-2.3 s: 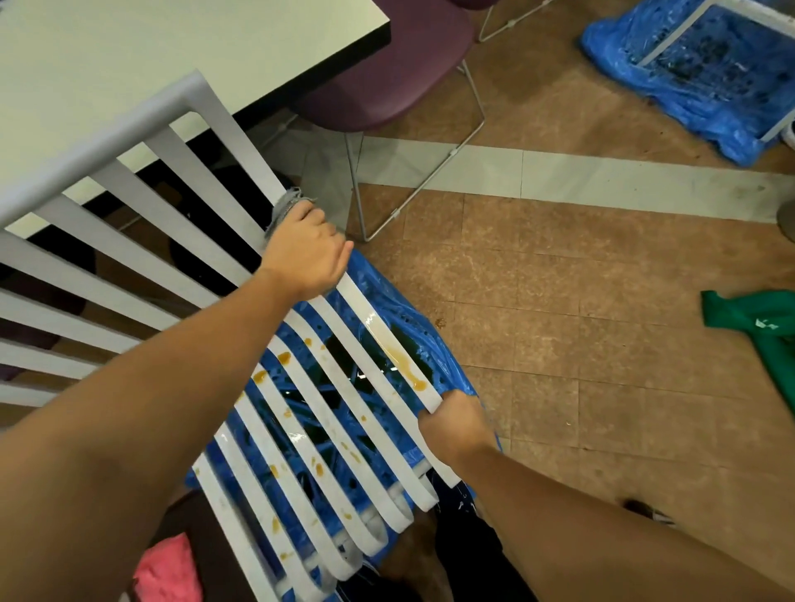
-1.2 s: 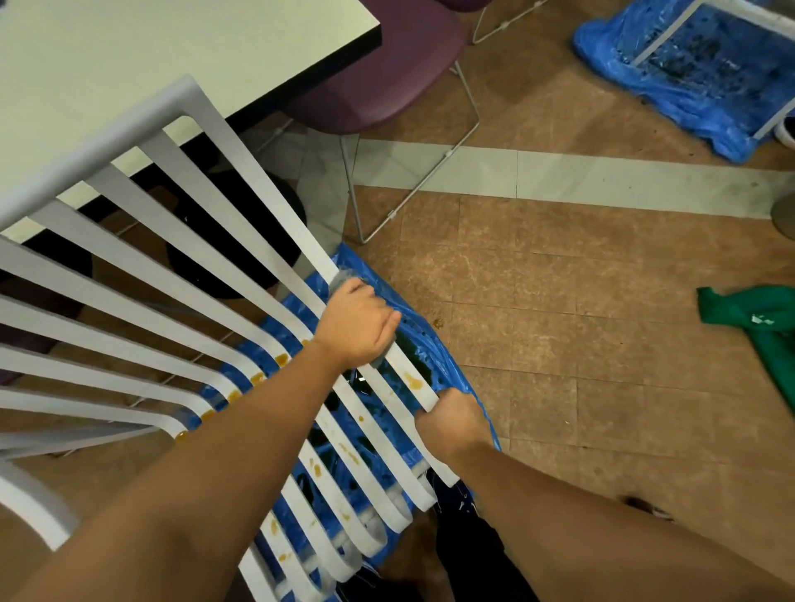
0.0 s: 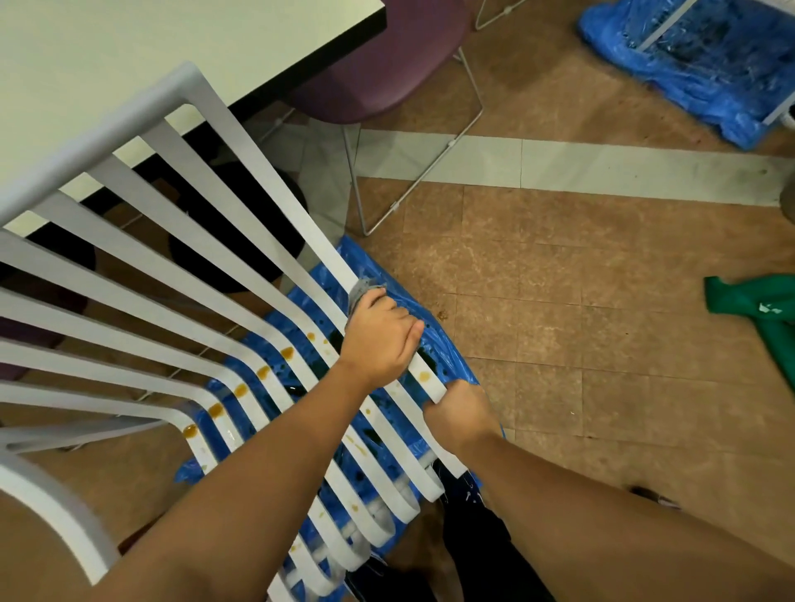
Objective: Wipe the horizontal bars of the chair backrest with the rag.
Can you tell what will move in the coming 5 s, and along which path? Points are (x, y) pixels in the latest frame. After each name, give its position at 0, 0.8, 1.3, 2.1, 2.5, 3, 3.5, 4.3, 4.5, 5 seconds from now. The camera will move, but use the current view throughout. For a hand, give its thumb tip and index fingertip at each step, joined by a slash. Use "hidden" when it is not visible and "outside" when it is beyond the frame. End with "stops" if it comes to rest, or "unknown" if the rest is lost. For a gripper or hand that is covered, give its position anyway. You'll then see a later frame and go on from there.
gray rag: (361, 293) (388, 324) (384, 320) (267, 179) (384, 319) (390, 324) (242, 137) (391, 334) (362, 291) (361, 298)
left hand: (418, 317)/(407, 336) (447, 355)/(424, 371) (441, 352)/(414, 370) (334, 212)/(312, 225) (438, 352)/(420, 364) (442, 365)/(427, 371) (301, 187)/(282, 178) (447, 360)/(437, 376) (412, 316)/(398, 333) (418, 320)/(395, 343)

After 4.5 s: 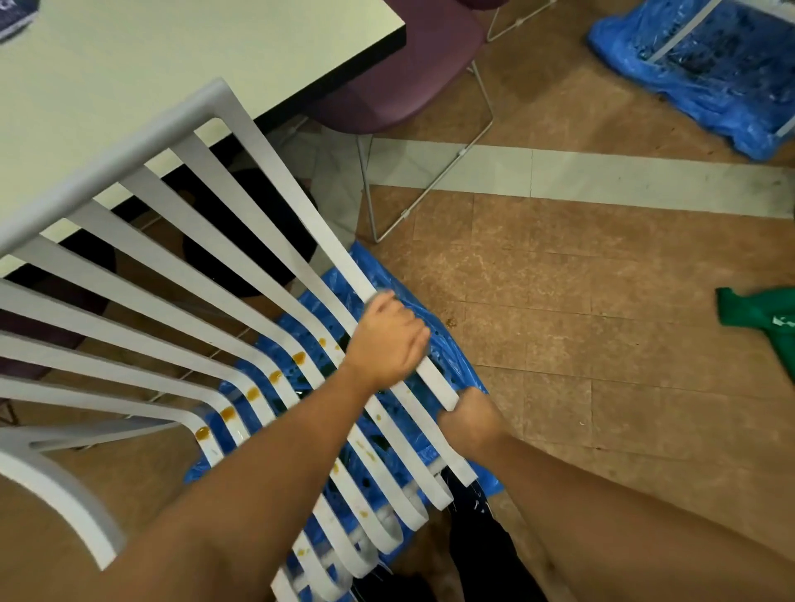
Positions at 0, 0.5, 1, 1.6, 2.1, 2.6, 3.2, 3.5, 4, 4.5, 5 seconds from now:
gray rag: (376, 299) (375, 306) (285, 184) (239, 102) (249, 103) (408, 339) (366, 286) (421, 356) (421, 378) (456, 409) (394, 337)
left hand: (426, 324)/(411, 341) (431, 328)/(407, 351) (344, 221)/(319, 224) (246, 124)/(214, 68) (306, 155)/(287, 130) (461, 374)/(446, 385) (419, 310)/(406, 324) (438, 360)/(452, 362) (422, 386)/(412, 343) (201, 528)/(196, 504) (111, 548)/(102, 557)
right hand: (444, 414)/(447, 419) (443, 414)/(447, 421) (445, 414)/(448, 420) (444, 415)/(448, 419) (447, 416)/(446, 419) (432, 426)/(438, 427) (445, 415)/(446, 418) (440, 417)/(442, 420) (430, 409)/(428, 370) (464, 440)/(480, 399) (394, 353)/(420, 347)

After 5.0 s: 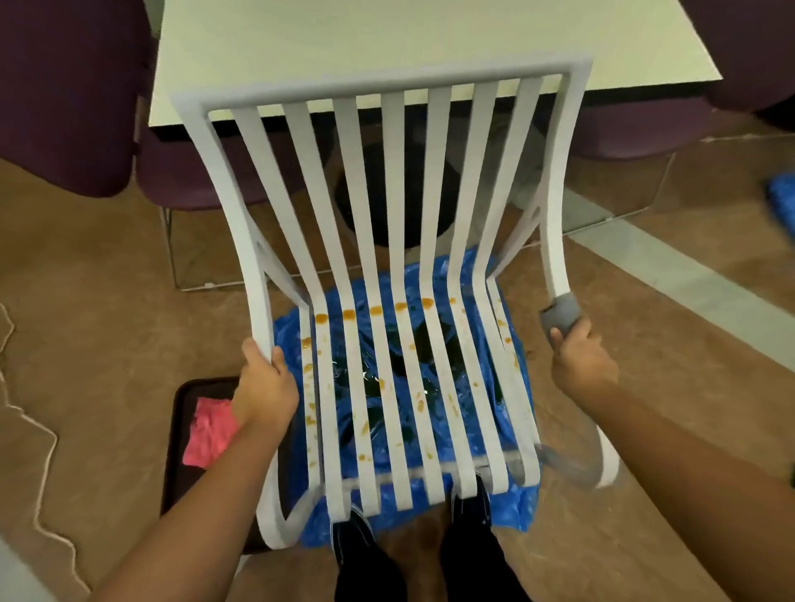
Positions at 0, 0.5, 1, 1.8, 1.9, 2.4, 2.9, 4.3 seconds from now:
gray rag: (560, 317) (555, 138) (509, 47) (208, 187) (230, 249) (227, 232) (234, 242) (437, 56)
left hand: (276, 351)/(261, 354) (277, 351)/(263, 352) (268, 340)/(264, 342) (245, 342)/(232, 338) (236, 345)/(221, 337) (235, 343)/(230, 337) (232, 343)/(256, 346) (263, 339)/(266, 359)
right hand: (556, 329)/(576, 337) (550, 149)/(565, 159) (527, 46)/(521, 66) (245, 224)/(207, 223) (257, 288)/(225, 289) (228, 274)/(236, 272) (240, 290)/(246, 290) (421, 54)/(445, 73)

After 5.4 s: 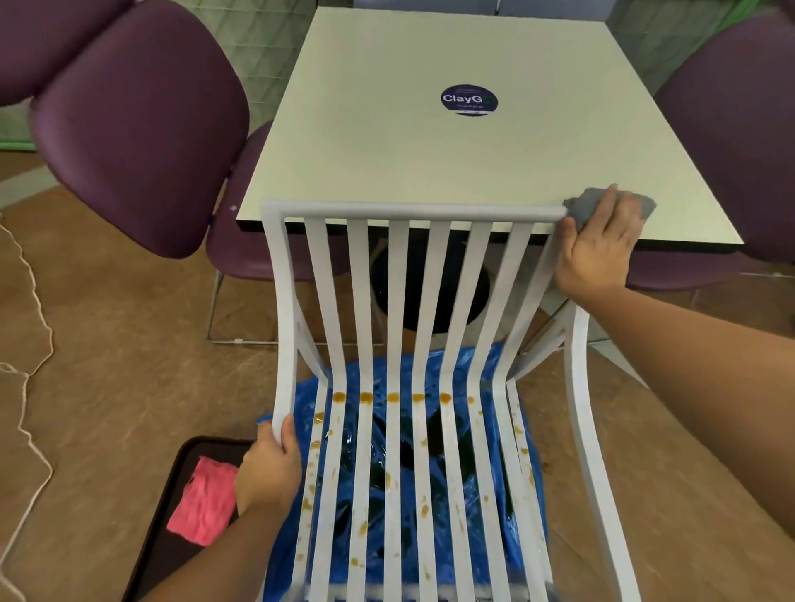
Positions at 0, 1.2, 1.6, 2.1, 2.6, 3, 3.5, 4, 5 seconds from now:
gray rag: (606, 209) (575, 380) (575, 349) (575, 388) (588, 449) (577, 401) (589, 448) (623, 540) (412, 574)
left hand: (288, 420)/(284, 437) (289, 419)/(280, 441) (290, 419)/(280, 443) (290, 417)/(280, 441) (287, 420)/(280, 440) (285, 420)/(282, 447) (288, 427)/(271, 426) (328, 498)/(339, 479) (395, 560)/(396, 554)
right hand: (570, 217)/(615, 191) (564, 389)/(578, 400) (562, 357)/(574, 363) (564, 391)/(576, 406) (578, 464)/(586, 474) (566, 405)/(578, 422) (581, 464)/(591, 470) (624, 574)/(631, 573) (437, 548)/(428, 546)

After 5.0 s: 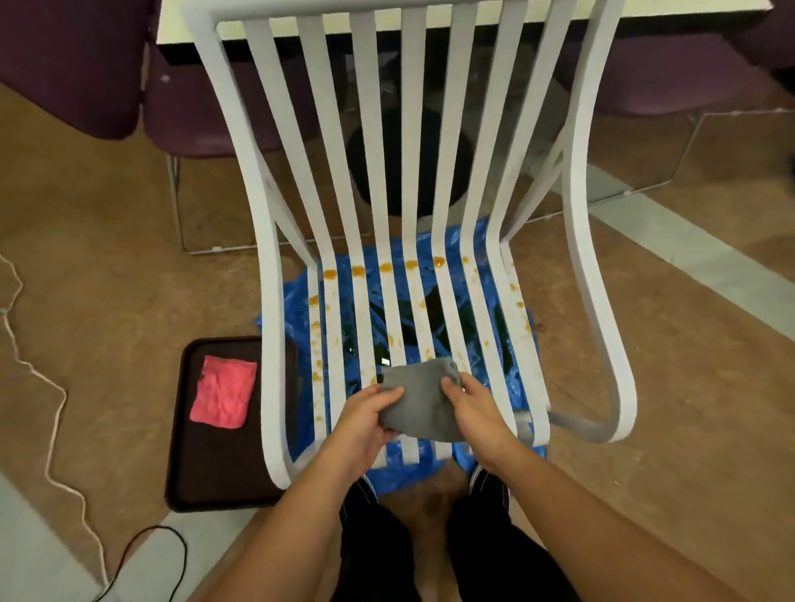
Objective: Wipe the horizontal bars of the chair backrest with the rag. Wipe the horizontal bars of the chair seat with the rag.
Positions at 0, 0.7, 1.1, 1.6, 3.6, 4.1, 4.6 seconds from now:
gray rag: (422, 400) (418, 366) (409, 348) (402, 333) (209, 419) (279, 418) (313, 417)
left hand: (404, 390)/(405, 388) (407, 354)/(408, 346) (378, 329)/(404, 327) (364, 315)/(401, 307) (180, 421)/(202, 393) unknown
right hand: (444, 375)/(435, 376) (430, 348)/(426, 339) (421, 333)/(415, 330) (419, 318)/(416, 314) (430, 393)/(433, 380) (416, 441)/(455, 410) (390, 442)/(401, 424)

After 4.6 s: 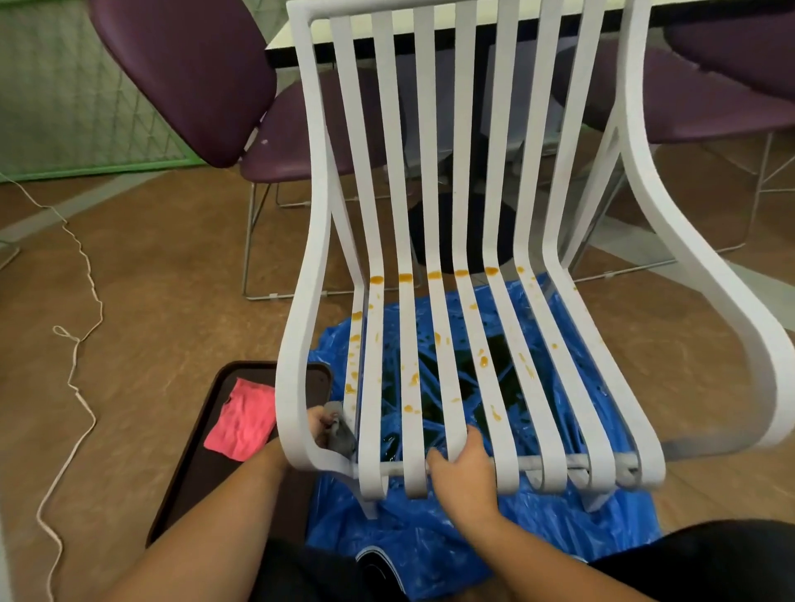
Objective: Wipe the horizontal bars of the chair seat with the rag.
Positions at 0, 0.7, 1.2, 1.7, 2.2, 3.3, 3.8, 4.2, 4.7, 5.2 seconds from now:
gray rag: (339, 426) (345, 390) (348, 404) (353, 388) (354, 371) (350, 389) (351, 354) (352, 355) (352, 358) (352, 385)
left hand: (328, 425)/(332, 428) (361, 397)/(358, 392) (365, 424)/(366, 428) (366, 416)/(352, 409) (360, 383)/(352, 393) (355, 393)/(360, 413) (356, 359)/(349, 375) unknown
right hand: (432, 452)/(447, 433) (441, 430)/(443, 442) (444, 418)/(448, 430) stops

